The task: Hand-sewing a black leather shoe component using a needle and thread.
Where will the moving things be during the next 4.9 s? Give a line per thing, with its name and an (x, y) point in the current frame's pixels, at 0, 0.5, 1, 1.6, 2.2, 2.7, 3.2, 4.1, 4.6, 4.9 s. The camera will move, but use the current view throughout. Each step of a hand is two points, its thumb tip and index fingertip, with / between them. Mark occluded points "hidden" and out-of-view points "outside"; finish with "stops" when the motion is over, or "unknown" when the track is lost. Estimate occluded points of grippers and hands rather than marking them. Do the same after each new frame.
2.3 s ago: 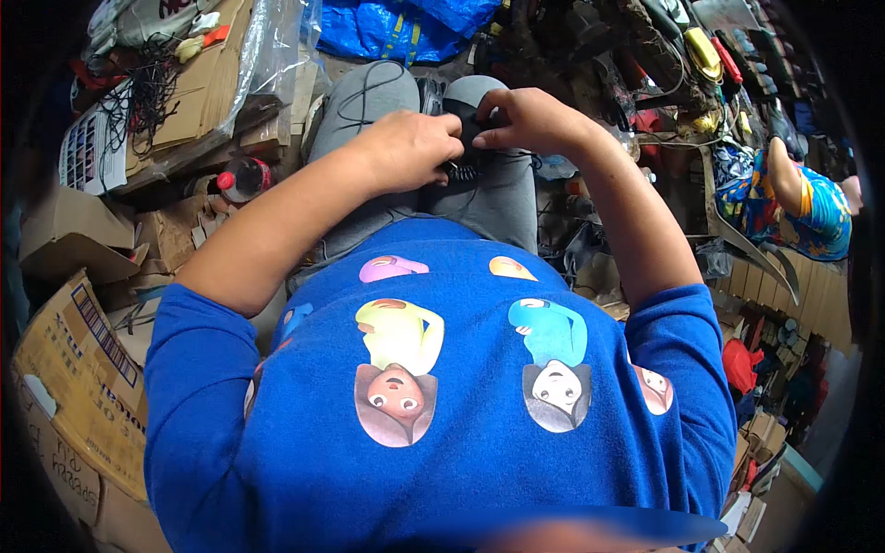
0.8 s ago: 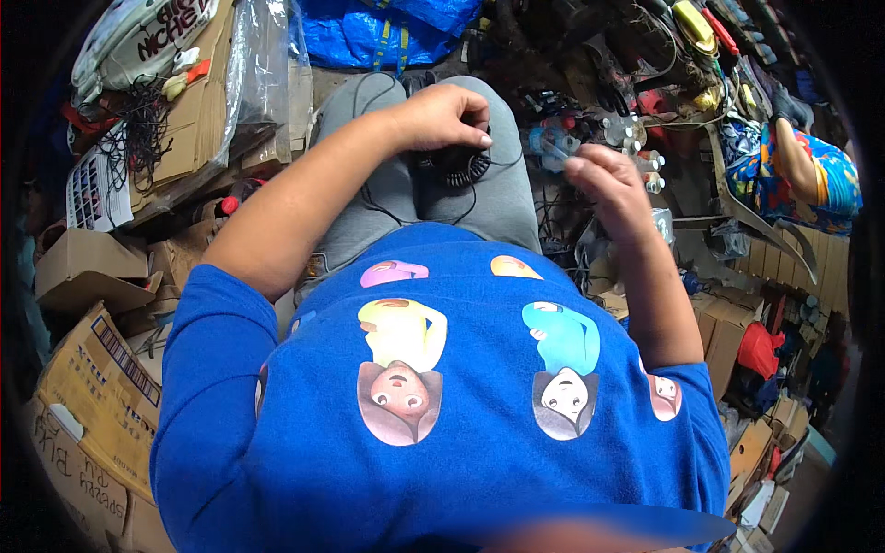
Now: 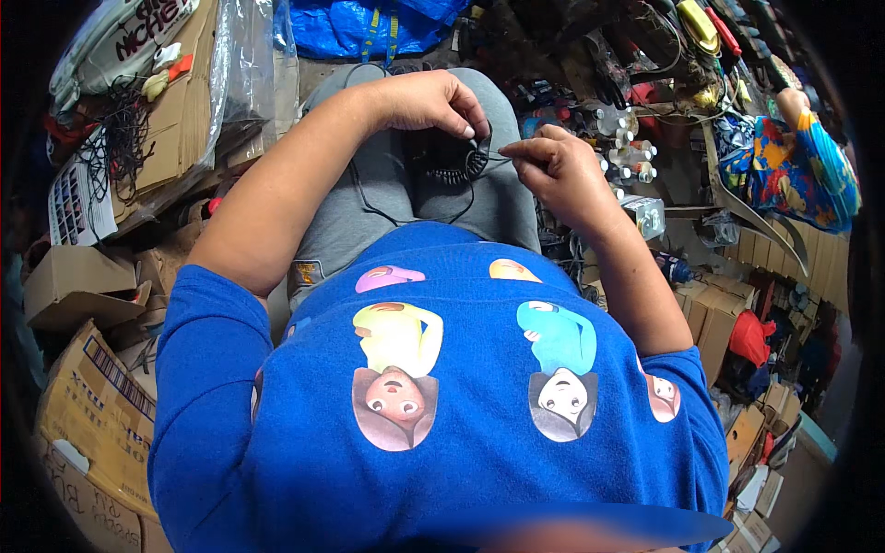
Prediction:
black leather shoe: (448, 149) (447, 148) (448, 148) (449, 150) (454, 135) (449, 139) (443, 133) (456, 134) stops
black thread with needles: (495, 156) (493, 157) (490, 156) (488, 150) (459, 151) (453, 152) (382, 140) (472, 150) (474, 149) (480, 149)
left hand: (470, 139)/(483, 135) (467, 138)/(482, 136) (468, 143)/(483, 140) (468, 149)/(485, 141) (431, 150)/(428, 140) (407, 143)/(430, 131) unknown
right hand: (520, 167)/(508, 153) (518, 175)/(505, 158) (517, 172)/(498, 156) (509, 158)/(495, 148) (505, 169)/(493, 154) (504, 184)/(488, 160) (504, 184)/(490, 161) (517, 163)/(493, 150) (509, 164)/(490, 151) (508, 166)/(488, 150)

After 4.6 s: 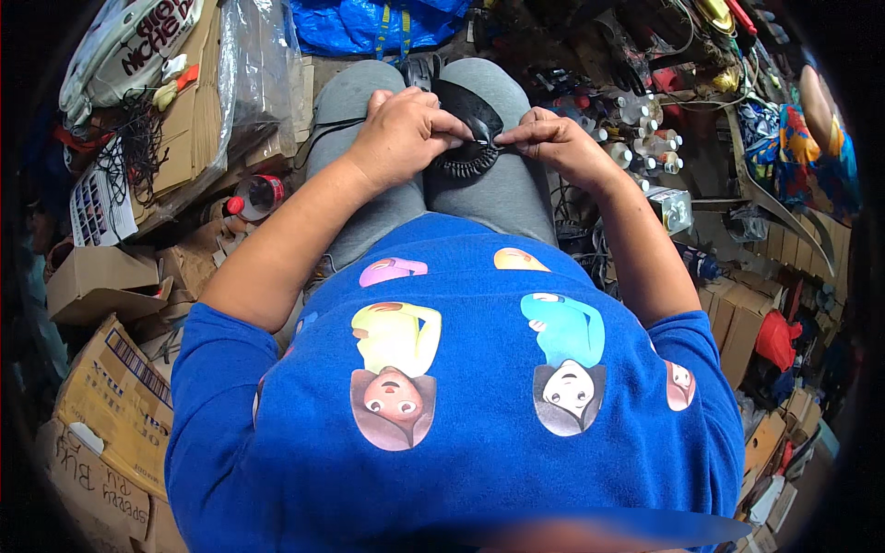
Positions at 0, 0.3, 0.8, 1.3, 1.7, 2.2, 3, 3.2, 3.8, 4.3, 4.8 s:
black thread with needles: (481, 141) (486, 141) (485, 140) (492, 136) (515, 140) (519, 144) (482, 138) (455, 130) (456, 128) (452, 130) (451, 136)
left hand: (453, 143)/(462, 137) (459, 142)/(469, 137) (467, 147)/(462, 136) (446, 138)/(443, 132) (468, 136)/(474, 131) (466, 138)/(473, 136) (401, 138)/(410, 133) (306, 133)/(308, 126) (226, 123)/(223, 113) (244, 100)/(247, 69) (365, 143)/(347, 147)
right hand: (520, 155)/(498, 143) (518, 157)/(497, 141) (503, 149)/(493, 135) (525, 144)/(524, 136) (538, 153)/(540, 149) (563, 173)/(566, 170) (540, 142)/(535, 138) (611, 127)/(607, 127) (615, 165)/(609, 154) (631, 194)/(629, 177) (514, 143)/(533, 155)

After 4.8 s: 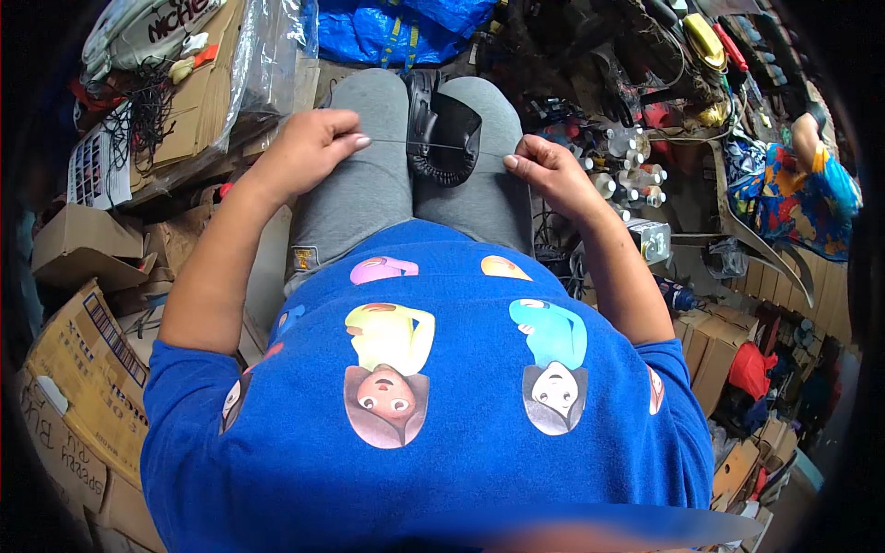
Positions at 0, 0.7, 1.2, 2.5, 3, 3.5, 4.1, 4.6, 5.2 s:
black leather shoe: (442, 134) (445, 151) (445, 151) (443, 152) (442, 155) (443, 133) (443, 133) (446, 134) (452, 108)
black thread with needles: (445, 145) (486, 146) (482, 153) (486, 143) (471, 151) (459, 144) (460, 143) (455, 142) (462, 135)
left hand: (364, 142)/(346, 144) (469, 146)/(469, 133) (470, 149)/(478, 146) (459, 144)/(475, 135) (461, 148)/(468, 140) (368, 75)/(371, 70) (353, 59)/(353, 83) (406, 174)/(421, 154) (420, 156)/(428, 145)
right hand: (505, 158)/(521, 171) (510, 149)/(502, 140) (495, 166)/(491, 154) (504, 148)/(497, 142) (483, 161)/(484, 153) (527, 123)/(528, 126) (578, 148)/(559, 168) (498, 126)/(487, 101) (478, 154)/(497, 160)

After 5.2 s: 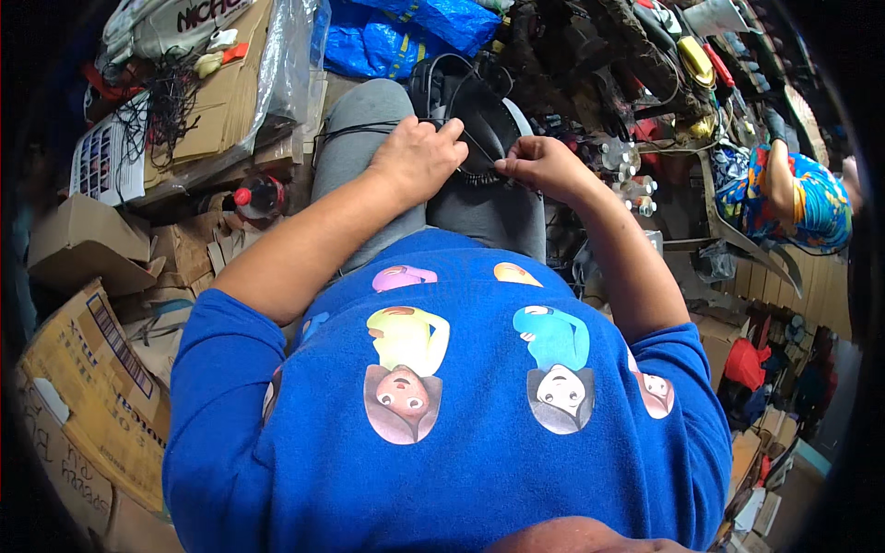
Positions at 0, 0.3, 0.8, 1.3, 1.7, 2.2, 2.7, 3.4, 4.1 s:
black leather shoe: (473, 124) (483, 129) (489, 135) (483, 135) (478, 131) (466, 158) (464, 154) (463, 155) (476, 158)
black thread with needles: (480, 149) (502, 164) (521, 181) (514, 174) (519, 158) (509, 164) (506, 162) (503, 161) (515, 165)
left hand: (440, 169)/(448, 158) (482, 195)/(488, 168) (495, 203)/(497, 182) (493, 195)/(487, 174) (483, 169)/(478, 158) (491, 149)/(493, 143) (487, 148)/(497, 147) (485, 149)/(497, 149) (490, 159)/(507, 155)
right hand: (496, 168)/(512, 173) (505, 161)/(525, 157) (530, 190)/(550, 198) (518, 180)/(535, 190) (593, 180)/(594, 187) (533, 170)/(520, 159) (523, 175)/(517, 165) (523, 171)/(514, 163) (534, 171)/(518, 162)

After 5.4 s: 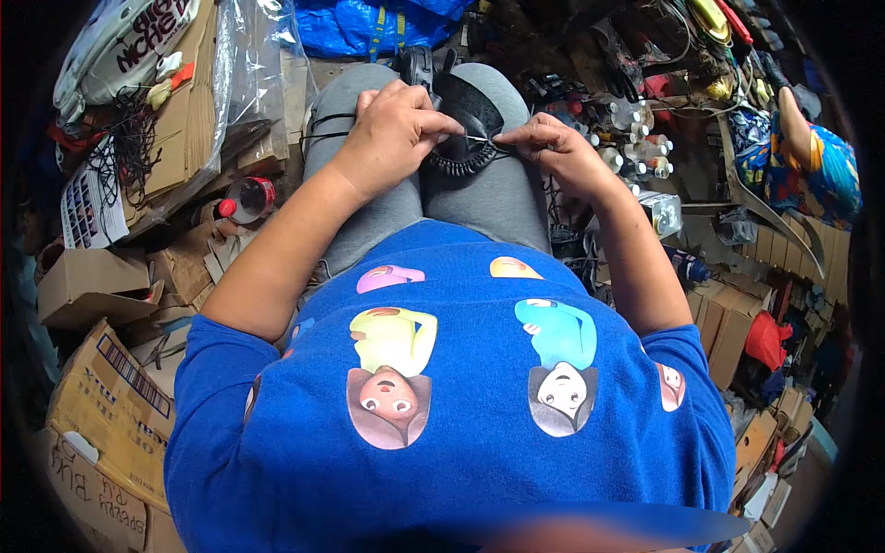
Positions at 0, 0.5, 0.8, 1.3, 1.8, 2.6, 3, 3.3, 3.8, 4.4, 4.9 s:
black thread with needles: (480, 140) (480, 139) (482, 139) (481, 137) (483, 132) (512, 148) (479, 137) (456, 129) (450, 130) (448, 127) (463, 132)
left hand: (438, 138)/(456, 135) (434, 136)/(453, 131) (448, 132)/(463, 129) (458, 144)/(457, 129) (448, 137)/(443, 127) (459, 143)/(464, 139) (417, 138)/(428, 133) (270, 134)/(275, 127) (305, 156)/(300, 144) (205, 114)/(204, 81) (406, 132)/(398, 126)
right hand: (525, 156)/(500, 139) (520, 153)/(497, 139) (517, 153)/(494, 136) (503, 149)/(492, 131) (504, 138)/(514, 139) (549, 117)/(551, 111) (522, 139)/(518, 133) (607, 133)/(603, 138) (559, 163)/(550, 152) (626, 204)/(624, 182) (516, 139)/(520, 140)

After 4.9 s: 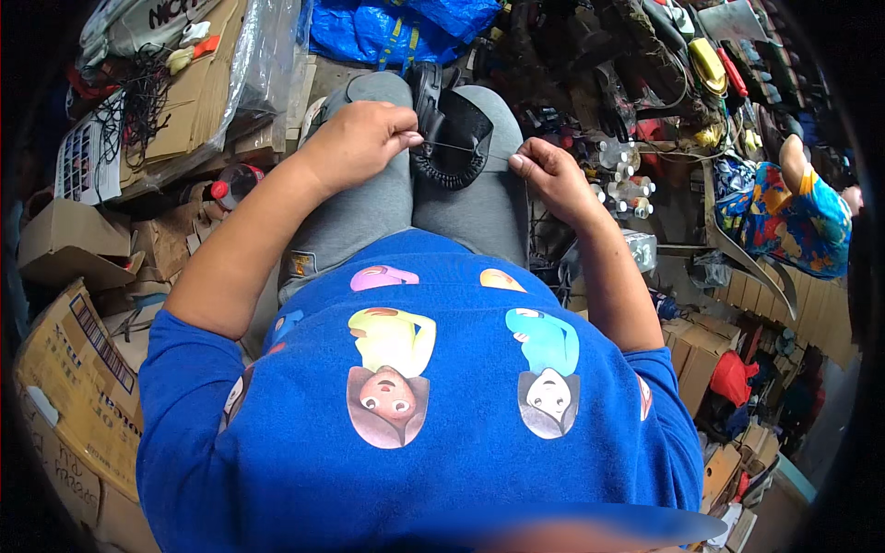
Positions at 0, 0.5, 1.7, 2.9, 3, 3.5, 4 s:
black leather shoe: (449, 135) (448, 154) (448, 158) (447, 135) stops
black thread with needles: (463, 149) (495, 150) (482, 157) (472, 163) (466, 162) (452, 141) (454, 147)
left hand: (410, 140)/(404, 134) (472, 147)/(477, 135) (459, 160)/(479, 156) (421, 169)/(435, 141) (395, 162)/(412, 136) (377, 39)/(368, 69) (271, 63)/(272, 39)
right hand: (511, 163)/(514, 165) (513, 155)/(511, 143) (506, 168)/(490, 160) (504, 172)/(502, 161) (503, 167)/(507, 153) (593, 150)/(580, 188) (622, 190)/(629, 162)

